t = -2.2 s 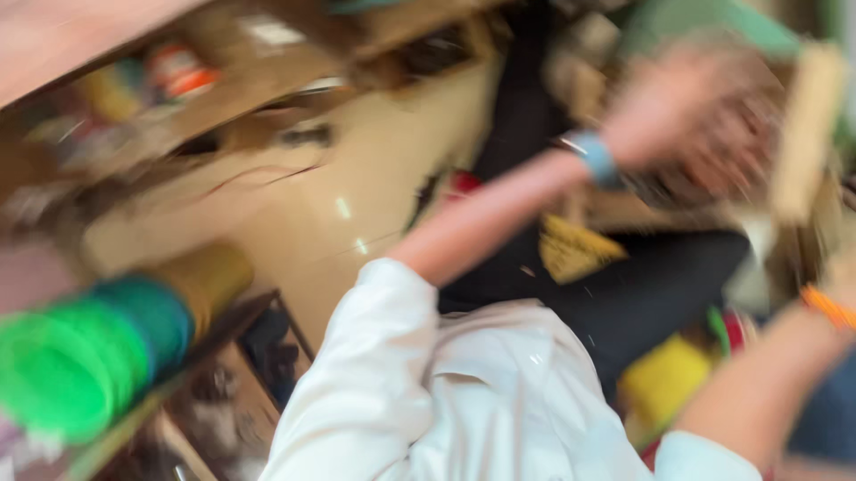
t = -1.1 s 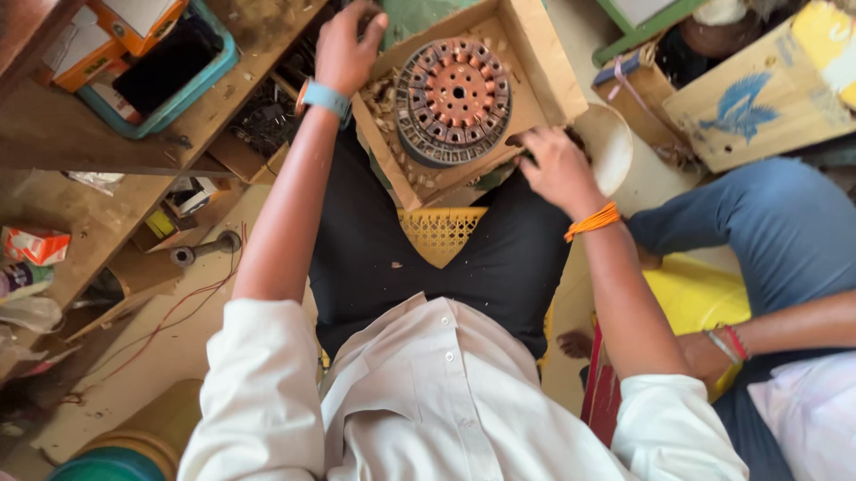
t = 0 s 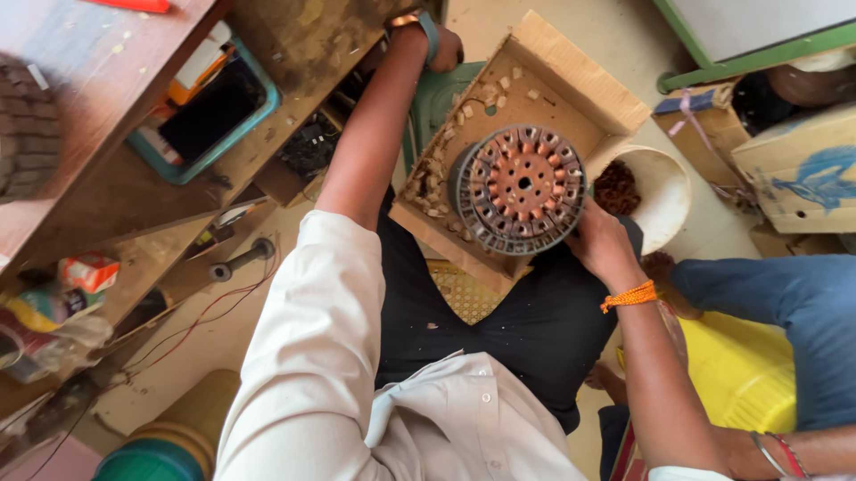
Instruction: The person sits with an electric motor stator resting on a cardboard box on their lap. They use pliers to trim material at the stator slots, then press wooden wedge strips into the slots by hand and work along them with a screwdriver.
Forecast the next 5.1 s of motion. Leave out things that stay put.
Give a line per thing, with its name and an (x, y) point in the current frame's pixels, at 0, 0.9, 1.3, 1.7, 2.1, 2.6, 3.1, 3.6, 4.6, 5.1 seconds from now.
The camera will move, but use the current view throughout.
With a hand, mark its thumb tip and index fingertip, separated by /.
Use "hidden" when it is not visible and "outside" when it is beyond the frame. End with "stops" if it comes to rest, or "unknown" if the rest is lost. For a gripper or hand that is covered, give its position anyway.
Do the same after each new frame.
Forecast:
copper-wound motor stator: (524, 182) (512, 207) (524, 206) (526, 209) (542, 236) (545, 242) (540, 246) (531, 237) (531, 234) (526, 231)
shallow cardboard box: (522, 150) (523, 187) (530, 194) (529, 199) (537, 186) stops
grey slotted metal ring: (515, 200) (525, 239) stops
green plastic stool: (441, 107) (497, 212) stops
left hand: (443, 62)/(456, 60) (490, 142)/(475, 126) (544, 249)/(567, 171) (535, 251)/(586, 177) (547, 274)/(584, 234) (529, 259)/(542, 245) (536, 267)/(524, 249) (535, 261)/(539, 226) (534, 265)/(538, 225) (540, 263)/(544, 229)
right hand: (563, 233)/(563, 207) (581, 250)/(577, 240) (572, 261)/(570, 253) (566, 265)/(571, 253) (595, 277)/(592, 237) (570, 267)/(571, 240) (603, 254)/(597, 245) (566, 259)/(569, 240) (562, 254)/(573, 247) (556, 254)/(570, 240)

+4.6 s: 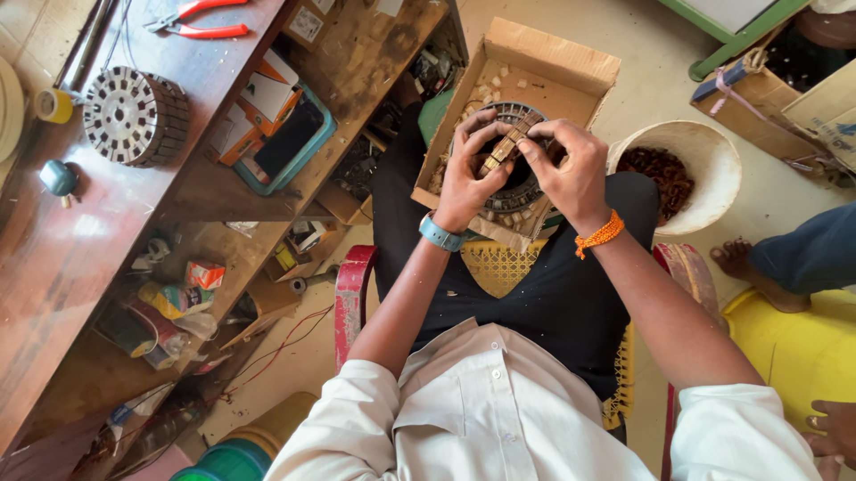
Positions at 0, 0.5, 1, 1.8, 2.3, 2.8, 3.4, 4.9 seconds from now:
copper-wound motor stator: (508, 144) (501, 140) (510, 145) (503, 136) (506, 144) (512, 145) (504, 136) (514, 116)
left hand: (510, 166)/(506, 128) (514, 161)/(504, 121) (517, 162)/(508, 123) (510, 152)/(498, 115) (515, 157)/(507, 121) (516, 158)/(508, 122) (498, 153)/(488, 128) (508, 140)/(496, 108)
right hand: (524, 141)/(534, 135) (520, 144)/(529, 129) (529, 136)/(537, 129) (556, 132)/(557, 127) (528, 137)/(536, 129) (535, 141)/(543, 138) (546, 136)/(537, 130) (616, 175)/(557, 114)

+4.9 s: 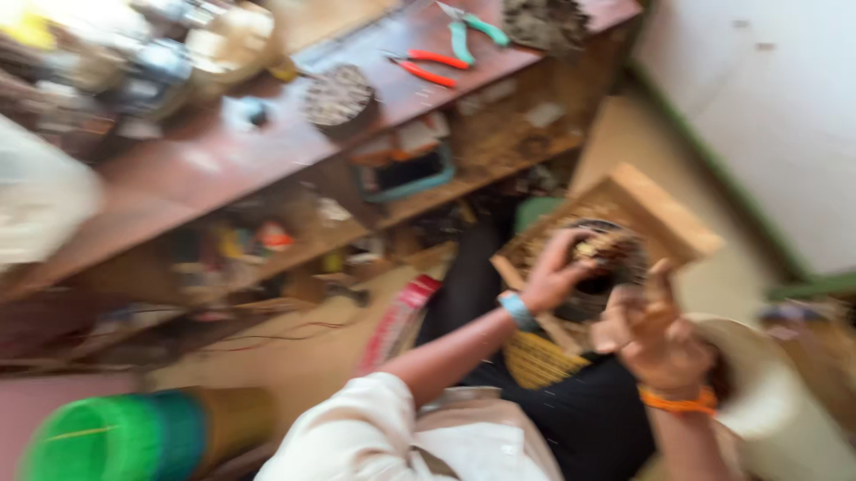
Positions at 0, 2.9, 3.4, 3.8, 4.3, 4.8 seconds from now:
right hand: (699, 331)/(664, 259) (472, 337)/(471, 307) (511, 248)/(520, 221) (611, 242)/(627, 216) (612, 249)/(634, 211) (620, 254)/(674, 208)

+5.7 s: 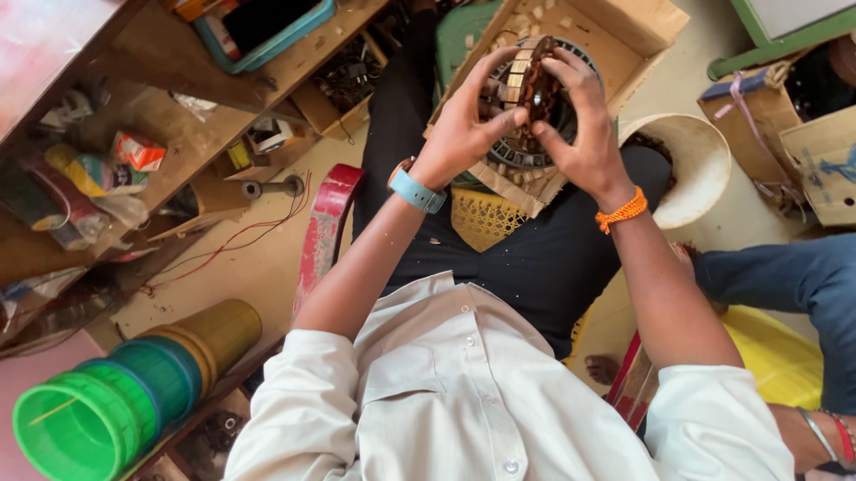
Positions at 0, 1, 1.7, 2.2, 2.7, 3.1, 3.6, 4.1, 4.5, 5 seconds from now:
copper-wound motor stator: (527, 80) (557, 62) (554, 63) (558, 65) (559, 67) (565, 60) (563, 64) (558, 56) (565, 51) (557, 60)
left hand: (526, 115)/(513, 46) (543, 110)/(548, 39) (536, 111)/(544, 48) (540, 110)/(550, 46) (541, 109)/(550, 48) (547, 106)/(555, 42) stops
right hand: (535, 123)/(550, 60) (591, 69)/(591, 50) (581, 66)/(583, 51) (575, 64)/(588, 51) (589, 63)/(599, 57) (586, 52)/(600, 42) (583, 59)/(596, 56) (578, 57)/(596, 40) (576, 55)/(593, 39) (594, 68)/(605, 64)

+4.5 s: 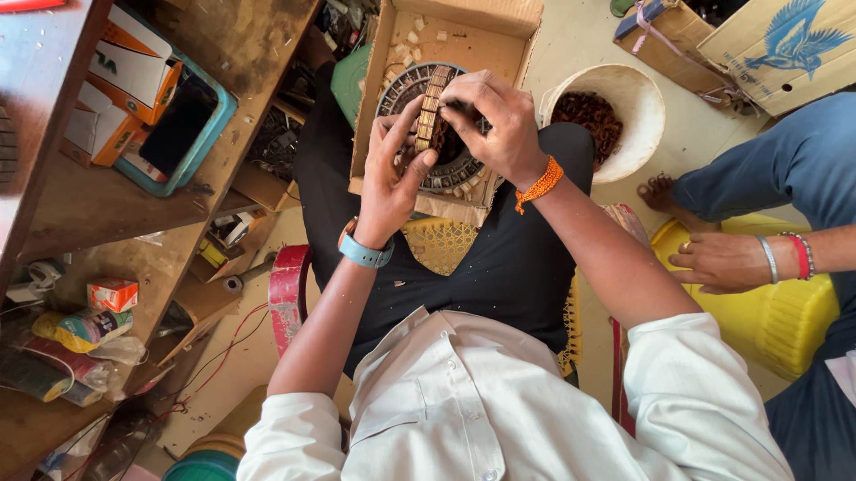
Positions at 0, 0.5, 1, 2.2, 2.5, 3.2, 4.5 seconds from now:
left hand: (436, 156)/(419, 99) (435, 157)/(416, 102) (427, 151)/(414, 100) (398, 141)/(377, 93) (407, 139)/(389, 93) (441, 155)/(426, 97) (436, 161)/(403, 111)
right hand: (444, 109)/(449, 94) (467, 110)/(474, 103) (437, 116)/(439, 95) (459, 113)/(461, 102) (465, 117)/(467, 105) (476, 92)/(468, 87) (520, 54)/(506, 49)

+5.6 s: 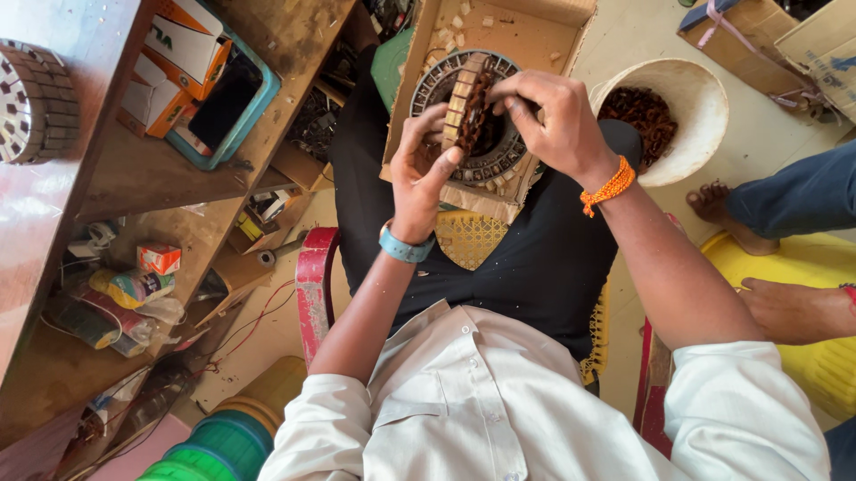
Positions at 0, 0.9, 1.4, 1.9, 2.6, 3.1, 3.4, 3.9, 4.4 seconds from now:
copper-wound motor stator: (467, 110) (473, 105) (478, 102) (467, 101) (445, 110) (440, 112) (440, 118) stops
left hand: (460, 150)/(441, 106) (464, 148)/(453, 104) (473, 144)/(458, 97) (460, 149)/(445, 99) (430, 155)/(419, 106) (426, 162)/(413, 113) stops
right hand: (512, 99)/(497, 94) (508, 107)/(494, 102) (522, 89)/(507, 83) (586, 88)/(533, 44) outside (827, 160)/outside (838, 158)/outside (850, 168)/outside (847, 170)/outside

